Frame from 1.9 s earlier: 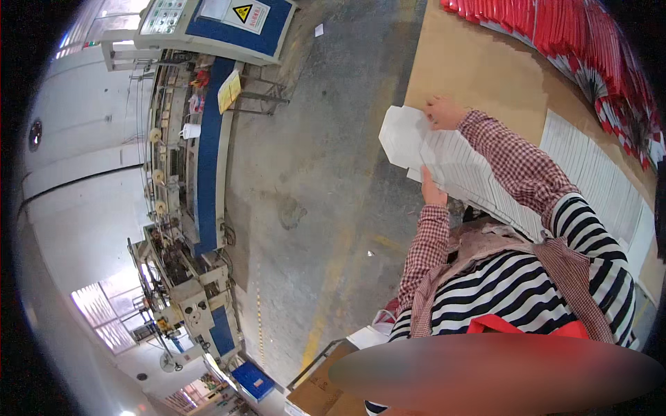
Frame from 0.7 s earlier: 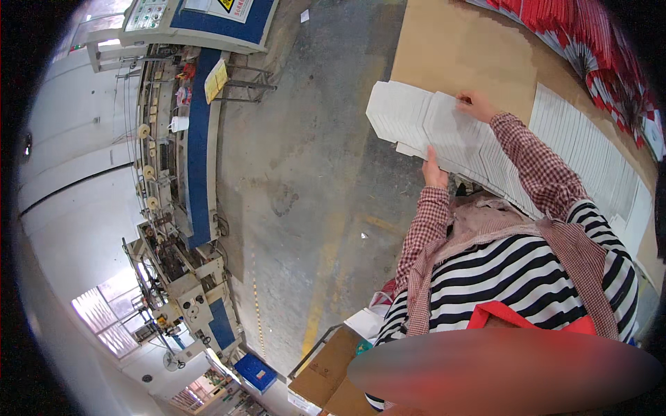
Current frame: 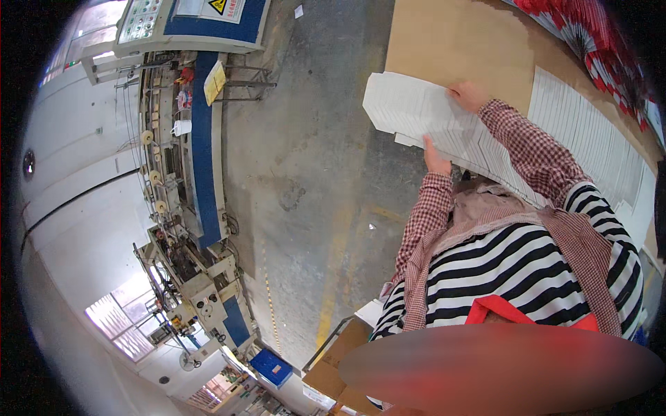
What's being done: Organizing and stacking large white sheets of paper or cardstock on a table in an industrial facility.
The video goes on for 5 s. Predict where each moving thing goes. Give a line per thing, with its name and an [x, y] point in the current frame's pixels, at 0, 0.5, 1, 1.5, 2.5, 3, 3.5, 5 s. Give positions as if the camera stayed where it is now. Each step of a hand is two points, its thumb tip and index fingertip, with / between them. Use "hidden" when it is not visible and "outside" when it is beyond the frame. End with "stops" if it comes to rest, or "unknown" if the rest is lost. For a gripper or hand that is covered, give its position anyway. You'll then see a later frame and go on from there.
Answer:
fanned stack of white cardstock sheets: [459, 133] [461, 131] [461, 131] [463, 130] [466, 131] [469, 131] [474, 133] [478, 130]
left hand: [425, 134]/[437, 129] [430, 133]/[439, 131] [428, 133]/[436, 130] [426, 138]/[436, 133] [449, 142]/[450, 144] [449, 141]/[449, 143] [453, 144]/[455, 148] [461, 144]/[459, 144]
right hand: [450, 92]/[453, 91] [456, 93]/[461, 90] [459, 92]/[466, 93] [468, 97]/[471, 94] [484, 106]/[492, 102] [484, 106]/[492, 108] [486, 110]/[497, 111] [496, 108]/[503, 102]

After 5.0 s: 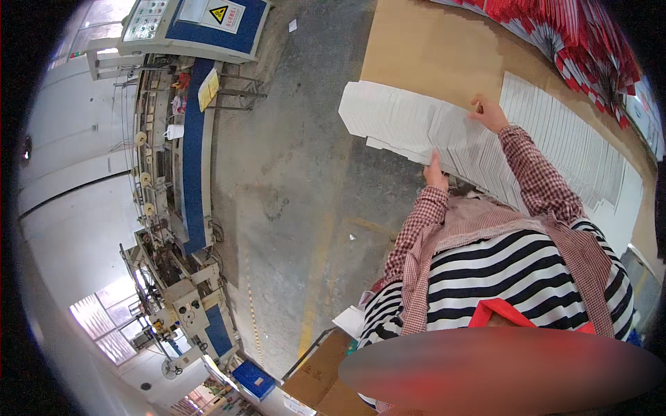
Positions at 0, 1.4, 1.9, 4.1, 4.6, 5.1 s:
fanned stack of white cardstock sheets: [450, 136] [455, 139] [457, 139] [465, 140] [458, 144] [462, 144]
left hand: [433, 150]/[432, 152] [437, 150]/[430, 153] [439, 150]/[431, 155] [447, 153]/[442, 161] [445, 155]/[435, 167] [445, 144]/[440, 139]
right hand: [467, 114]/[474, 109] [469, 118]/[478, 114] [468, 120]/[479, 121] [472, 118]/[484, 121] [469, 122]/[480, 122] [476, 116]/[485, 119]

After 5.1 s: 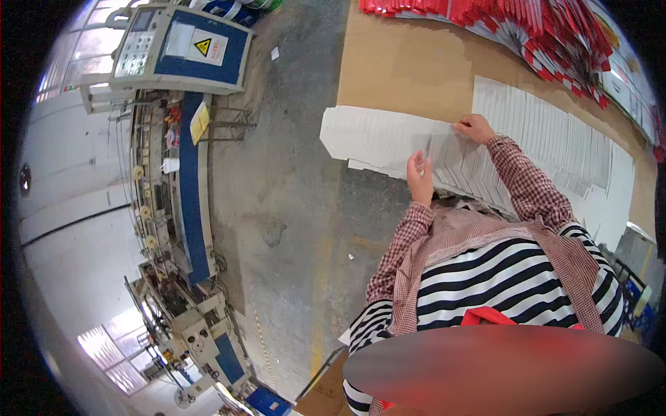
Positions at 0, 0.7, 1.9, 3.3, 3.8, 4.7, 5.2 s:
fanned stack of white cardstock sheets: [444, 155] [504, 176] [517, 186] [530, 192] stops
left hand: [427, 159]/[422, 154] [425, 170]/[441, 167] [490, 191]/[479, 183] [497, 193]/[491, 188] [492, 188]/[486, 187] [487, 185]/[483, 188] [491, 183]/[480, 181]
right hand: [456, 125]/[466, 127] [570, 172]/[574, 170] [589, 205]/[593, 197] [595, 211]/[601, 203] [596, 213]/[602, 201] [598, 216]/[606, 204] [599, 218]/[608, 205]

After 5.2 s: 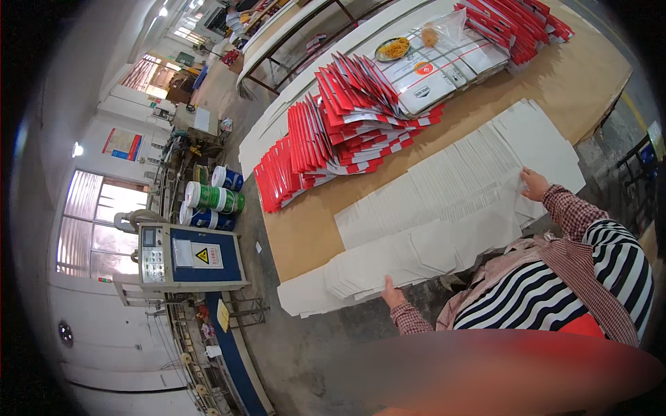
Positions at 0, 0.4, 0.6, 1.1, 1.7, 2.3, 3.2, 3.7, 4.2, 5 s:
fanned stack of white cardstock sheets: [427, 251] [429, 250] [419, 250] [417, 250] [422, 249] [428, 249] [393, 258] [378, 256] [357, 268] [365, 269]
left hand: [387, 275]/[388, 276] [389, 276]/[392, 276] [388, 274]/[387, 276] [389, 275]/[390, 281] [381, 278]/[389, 276] [387, 279]/[393, 278] [398, 276]/[412, 277] [402, 279]/[415, 275] [367, 287]/[350, 285] [373, 285]/[356, 282]
right hand: [524, 194]/[524, 174] [526, 195]/[527, 175] [527, 192]/[527, 173] [530, 192]/[529, 171] [531, 189]/[530, 171] [531, 185]/[531, 167] [518, 159]/[514, 146] [402, 218]/[392, 208] [360, 244]/[358, 237] [367, 242]/[377, 238]

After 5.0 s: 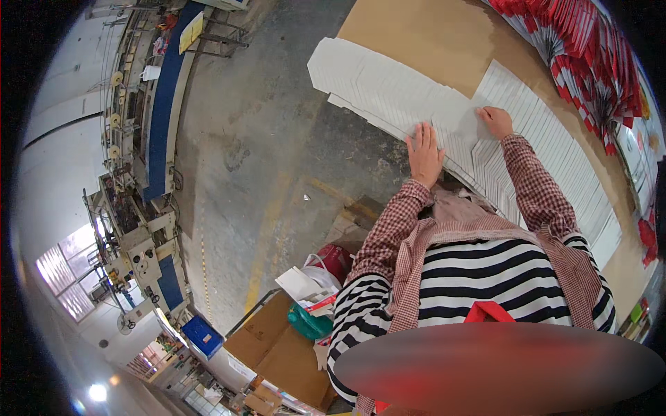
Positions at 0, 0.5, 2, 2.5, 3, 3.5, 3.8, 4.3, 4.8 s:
fanned stack of white cardstock sheets: [450, 125] [452, 123] [447, 120] [444, 121] [440, 121] [415, 113] [422, 107] [438, 118] [441, 122]
right hand: [479, 110]/[486, 116] [475, 106]/[482, 113] [470, 101]/[476, 106] [465, 97]/[469, 103] [460, 98]/[465, 99] [406, 63]/[405, 60] [387, 39]/[388, 41] [452, 60]/[447, 49] [455, 102]/[451, 93]

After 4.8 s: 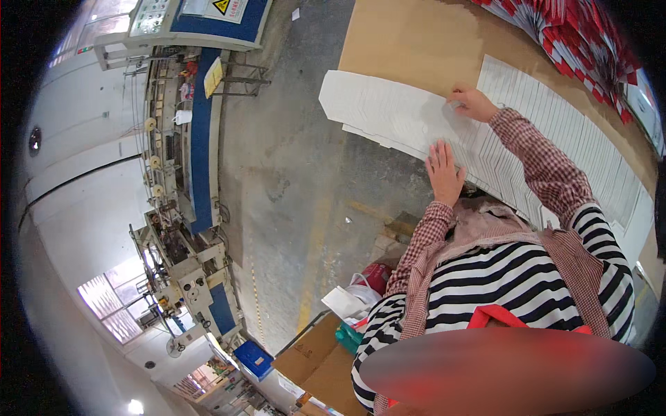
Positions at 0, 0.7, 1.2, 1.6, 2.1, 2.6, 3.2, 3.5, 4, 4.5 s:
left hand: [462, 167]/[445, 144] [463, 165]/[445, 143] [462, 166]/[445, 144] [463, 165]/[444, 143] [464, 165]/[452, 143] [465, 168]/[445, 145] [467, 167]/[450, 143] [466, 167]/[450, 144] [469, 168]/[452, 144] [476, 173]/[459, 149]
right hand: [458, 109]/[452, 101] [465, 109]/[470, 109] [457, 105]/[455, 98] [459, 110]/[467, 109] [469, 105]/[468, 98] [479, 113]/[485, 115] [470, 108]/[468, 100] [471, 115]/[479, 111] [478, 115]/[483, 113] [479, 120]/[488, 117]

